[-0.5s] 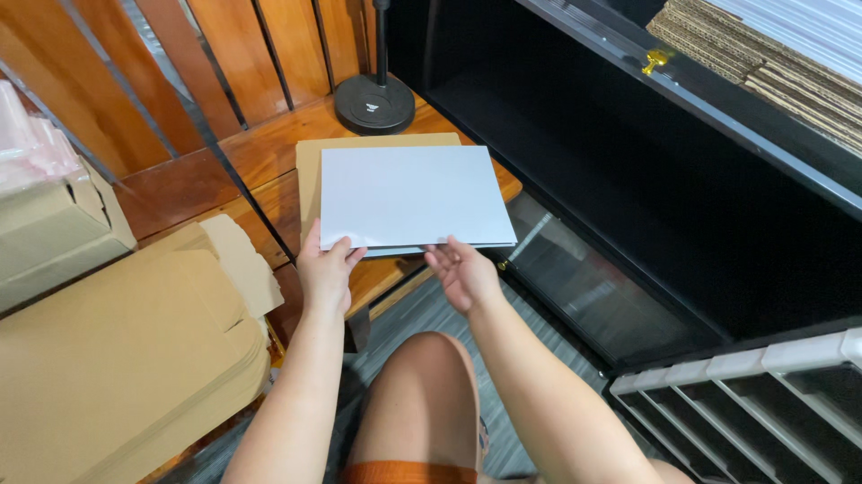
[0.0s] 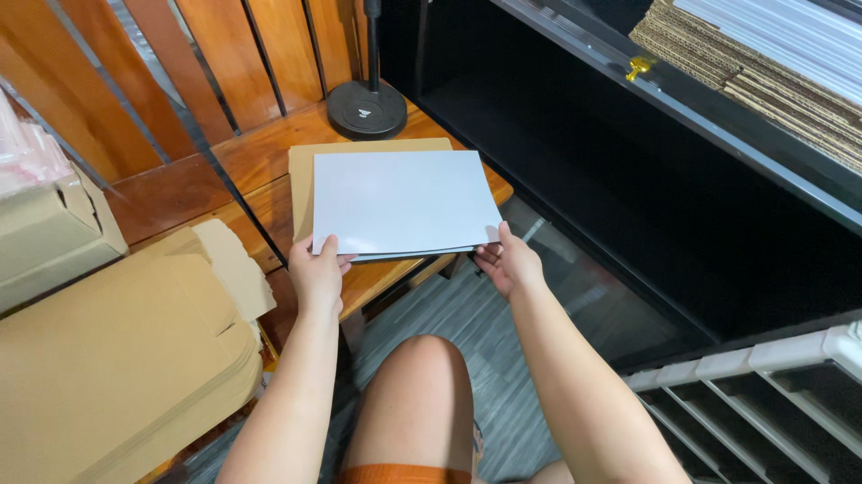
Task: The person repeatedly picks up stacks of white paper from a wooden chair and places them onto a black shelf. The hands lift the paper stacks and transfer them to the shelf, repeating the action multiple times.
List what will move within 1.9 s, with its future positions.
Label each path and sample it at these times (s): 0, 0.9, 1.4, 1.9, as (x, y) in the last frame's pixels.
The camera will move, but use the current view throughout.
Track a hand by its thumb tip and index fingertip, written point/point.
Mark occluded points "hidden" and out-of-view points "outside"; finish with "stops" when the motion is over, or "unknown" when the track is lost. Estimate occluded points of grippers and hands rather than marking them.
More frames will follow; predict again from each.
stack of white paper: (404, 202) (404, 208) (404, 218) (408, 219)
left hand: (331, 235)/(314, 231) (331, 263)/(326, 263) (336, 278)/(326, 275) (340, 276)/(321, 266)
right hand: (503, 223)/(496, 236) (507, 244)/(514, 248) (504, 259)/(509, 263) (504, 259)/(506, 253)

